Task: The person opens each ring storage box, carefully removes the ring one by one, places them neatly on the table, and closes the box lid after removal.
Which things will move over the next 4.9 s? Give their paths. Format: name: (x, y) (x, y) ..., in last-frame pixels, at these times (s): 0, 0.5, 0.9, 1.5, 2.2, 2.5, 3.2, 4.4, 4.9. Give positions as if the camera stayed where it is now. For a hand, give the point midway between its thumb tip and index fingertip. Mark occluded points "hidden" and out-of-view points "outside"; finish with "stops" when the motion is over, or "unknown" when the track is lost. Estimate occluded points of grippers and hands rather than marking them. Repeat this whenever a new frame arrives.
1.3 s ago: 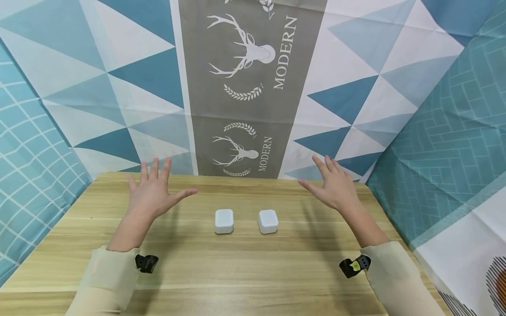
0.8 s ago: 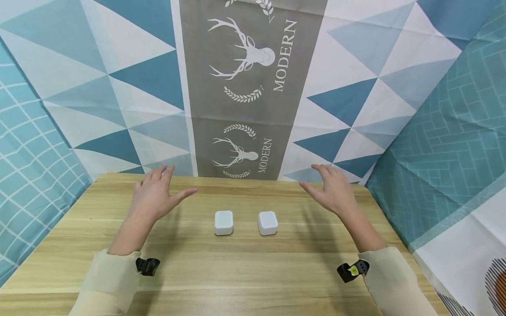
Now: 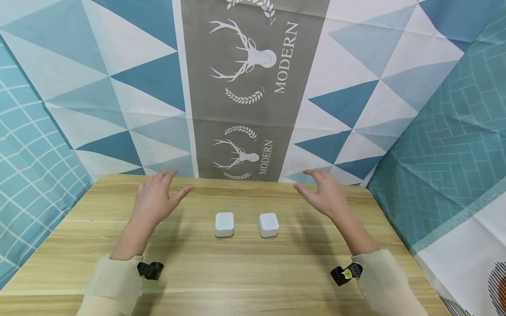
left hand: (178, 179) (179, 181) (179, 184) (180, 187) (183, 192) (184, 196) (187, 199) (192, 206) (193, 207)
right hand: (296, 179) (290, 180) (289, 182) (282, 184) (270, 188) (264, 189) (255, 195) (243, 201) (235, 205)

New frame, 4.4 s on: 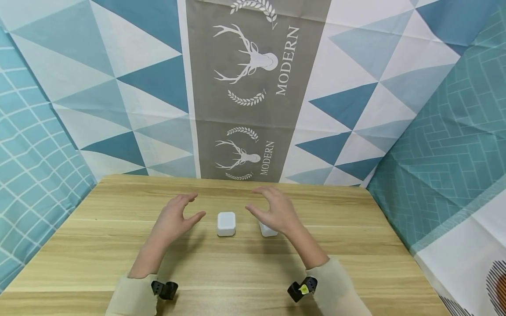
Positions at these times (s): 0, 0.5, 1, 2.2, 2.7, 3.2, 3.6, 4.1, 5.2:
left hand: (194, 205) (196, 206) (197, 208) (201, 211) (202, 213) (204, 214) (206, 216) (209, 220) (213, 224)
right hand: (245, 200) (237, 204) (230, 208) (224, 219) (221, 221) stops

